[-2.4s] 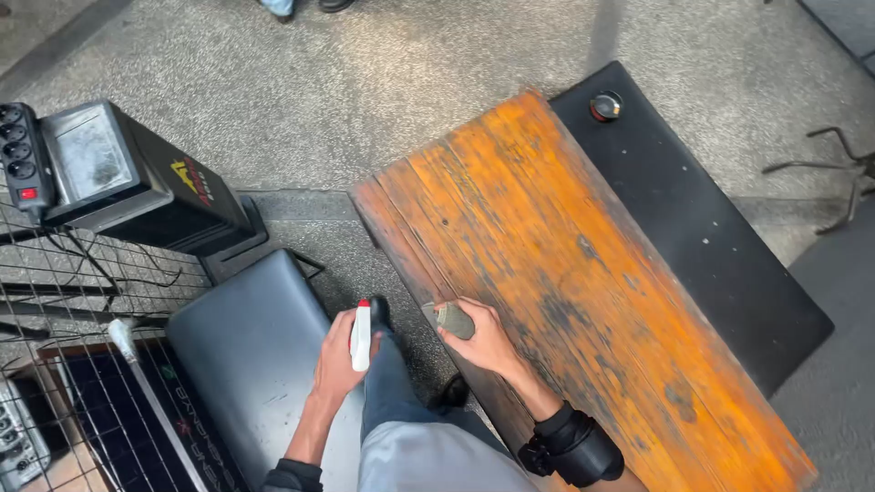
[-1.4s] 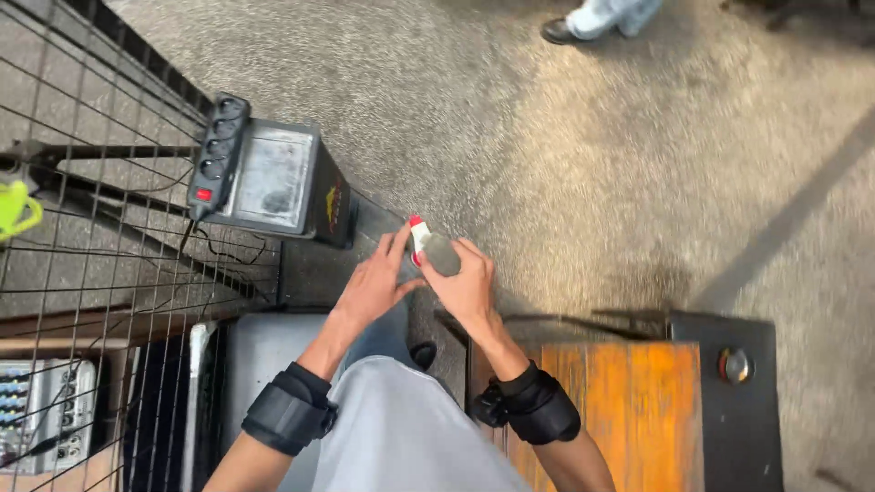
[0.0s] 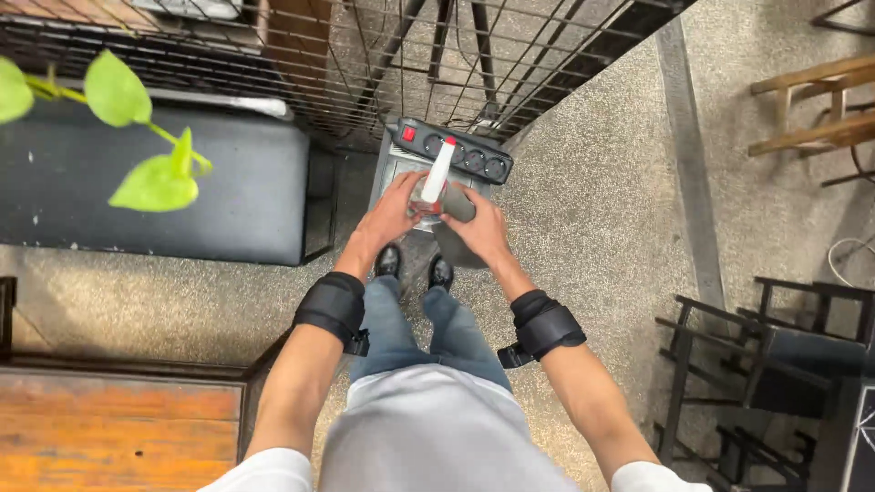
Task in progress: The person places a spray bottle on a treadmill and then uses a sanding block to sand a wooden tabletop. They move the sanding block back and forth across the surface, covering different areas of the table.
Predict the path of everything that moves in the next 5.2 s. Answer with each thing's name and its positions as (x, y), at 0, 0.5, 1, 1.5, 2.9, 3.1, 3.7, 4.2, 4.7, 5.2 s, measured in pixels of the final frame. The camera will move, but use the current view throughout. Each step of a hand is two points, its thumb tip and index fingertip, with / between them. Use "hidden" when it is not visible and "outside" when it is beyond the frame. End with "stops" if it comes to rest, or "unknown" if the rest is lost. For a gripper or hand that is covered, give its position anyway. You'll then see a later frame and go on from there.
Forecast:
spray bottle with white and red nozzle: (432, 190) (433, 193) (437, 194) (440, 192) (450, 161) stops
grey-green sanding cloth: (458, 212) (459, 222) (461, 226) (463, 229) (477, 244) (433, 304) outside outside outside outside
left hand: (419, 217)/(427, 173) (421, 213)/(428, 180) (421, 216)/(422, 176) (427, 223)/(417, 177) (403, 259)/(395, 232) (395, 356)/(374, 323) outside outside outside outside
right hand: (442, 218)/(456, 186) (446, 217)/(460, 194) (448, 220)/(461, 193) (447, 225)/(459, 194) (460, 231)/(475, 216) (413, 302)/(425, 285) outside outside outside outside

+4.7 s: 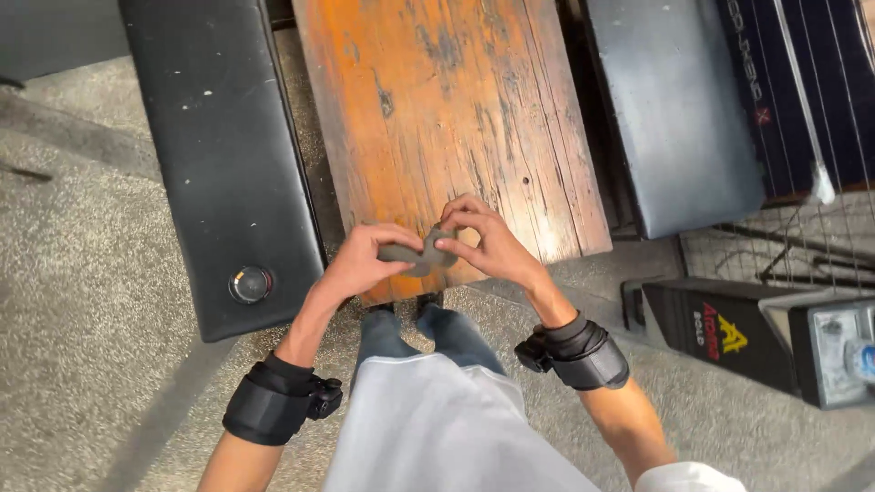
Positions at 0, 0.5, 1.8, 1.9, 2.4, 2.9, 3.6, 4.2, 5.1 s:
grey-green sanding cloth: (424, 253) (409, 213) (380, 182) (384, 189) (391, 186) (414, 188) (407, 178) (390, 185) (369, 187)
left hand: (410, 270)/(421, 248) (390, 203)/(402, 186) (290, 193)/(298, 186) (291, 222)/(299, 217) (295, 193)/(307, 190) (365, 123)/(370, 122) (340, 204)/(358, 188) (340, 154)/(339, 144) (330, 139)/(331, 136)
right hand: (437, 248)/(442, 232) (436, 228)/(442, 217) (456, 286)/(452, 265) (441, 298)/(439, 282) (457, 288)/(460, 285) (504, 200)/(508, 203) (439, 252)/(453, 233) (386, 260)/(396, 255) (389, 123)/(388, 117)

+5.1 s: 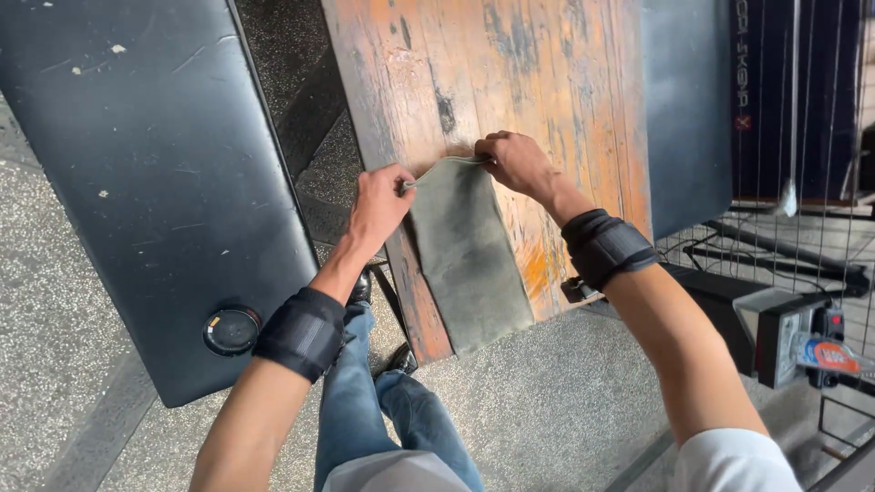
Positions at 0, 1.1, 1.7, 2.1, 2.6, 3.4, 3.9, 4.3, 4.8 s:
grey-green sanding cloth: (466, 254) (495, 321) (491, 307) (491, 313) (507, 333) (503, 339) (510, 300) (469, 323) (481, 306)
left hand: (413, 190)/(410, 184) (481, 384)/(474, 376) (446, 291)/(443, 296) (453, 295)/(424, 271) (469, 370)/(479, 362) (487, 356)/(462, 325) (463, 326)/(487, 312) (430, 335)/(453, 309) (441, 308)/(467, 288)
right hand: (483, 166)/(481, 157) (544, 349)/(536, 334) (513, 270)/(520, 267) (509, 275)/(511, 242) (544, 341)/(541, 329) (529, 354)/(528, 328) (528, 319)/(525, 306) (477, 356)/(472, 320) (485, 333)/(485, 301)

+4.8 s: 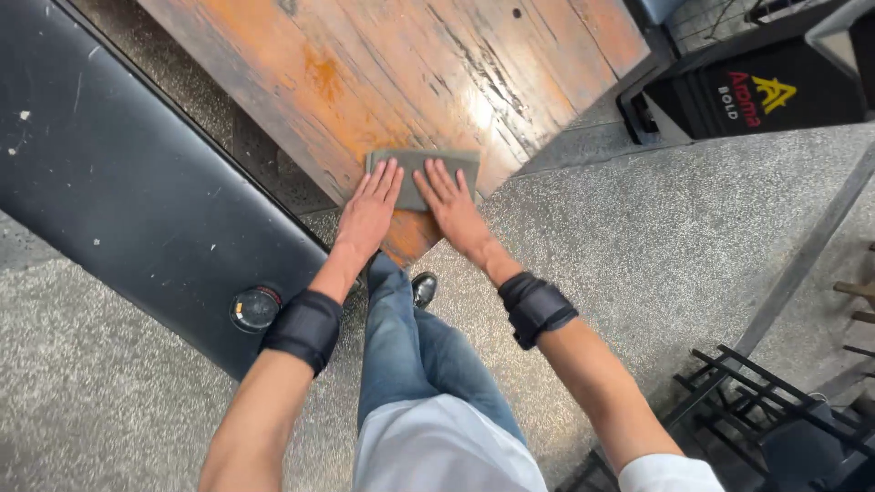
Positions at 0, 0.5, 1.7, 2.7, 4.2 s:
grey-green sanding cloth: (421, 179) (420, 239) (481, 151) (499, 136) (530, 69)
left hand: (383, 201)/(397, 167) (380, 257)/(399, 224) (437, 149)/(472, 129) (461, 160)/(479, 120) (514, 120)/(508, 75)
right hand: (442, 206)/(417, 170) (438, 267)/(419, 230) (483, 186)/(488, 140) (509, 163)/(499, 122) (554, 89)/(529, 60)

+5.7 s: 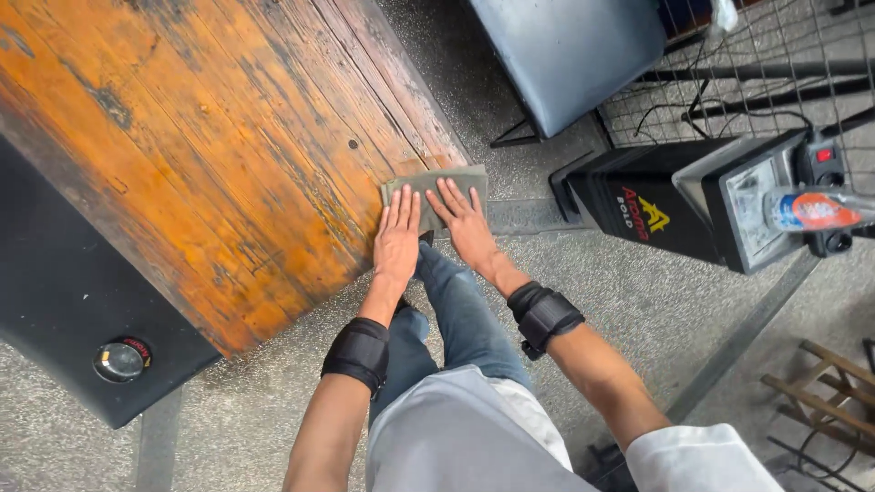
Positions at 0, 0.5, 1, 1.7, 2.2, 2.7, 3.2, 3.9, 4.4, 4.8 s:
grey-green sanding cloth: (432, 198) (416, 185) (434, 192) (435, 206) (354, 226) (332, 273) (281, 248) (239, 317) (231, 332) (264, 336)
left hand: (409, 227)/(414, 192) (396, 223)/(394, 183) (403, 221)/(410, 187) (403, 227)/(415, 193) (329, 249)/(334, 217) (309, 296)/(311, 264) (262, 279)/(259, 243) (226, 343)/(214, 314) (215, 371)/(206, 336) (247, 363)/(235, 337)
right hand: (454, 224)/(428, 191) (435, 208)/(409, 177) (452, 219)/(429, 183) (456, 234)/(432, 196) (374, 250)/(345, 218) (361, 294)/(323, 266) (307, 267)/(268, 244) (275, 322)/(225, 312) (264, 338)/(218, 330) (302, 349)/(253, 333)

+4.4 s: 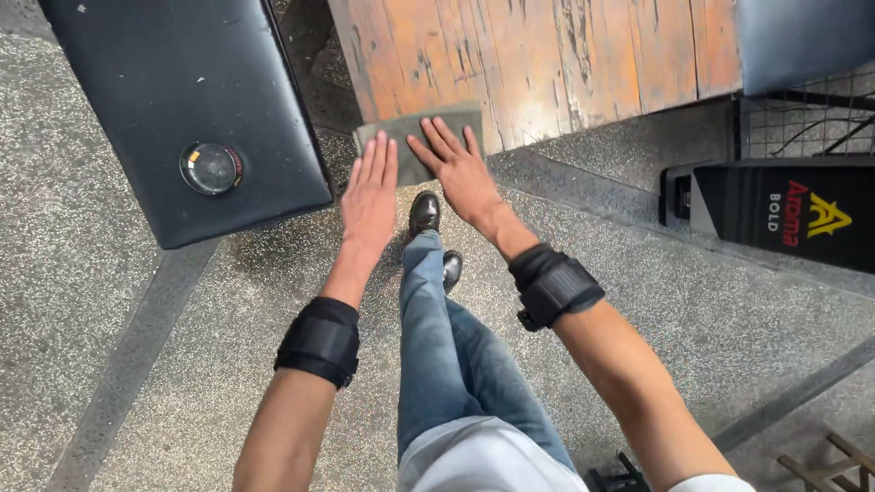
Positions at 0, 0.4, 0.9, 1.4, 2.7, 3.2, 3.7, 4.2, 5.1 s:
grey-green sanding cloth: (418, 145) (450, 165) (400, 41) (406, 76) (523, 68) (502, 51) (573, 32) outside outside
left hand: (376, 187)/(389, 138) (414, 193)/(420, 151) (365, 85)/(365, 29) (372, 120)/(375, 69) (471, 95)/(497, 48) (460, 88)/(476, 37) (526, 54)/(554, 9) outside (655, 16)/outside
right hand: (446, 169)/(410, 133) (482, 198)/(444, 154) (429, 76)/(390, 27) (432, 107)/(397, 60) (535, 108)/(524, 46) (519, 85)/(504, 30) (581, 73)/(579, 15) (631, 15)/outside (719, 33)/outside

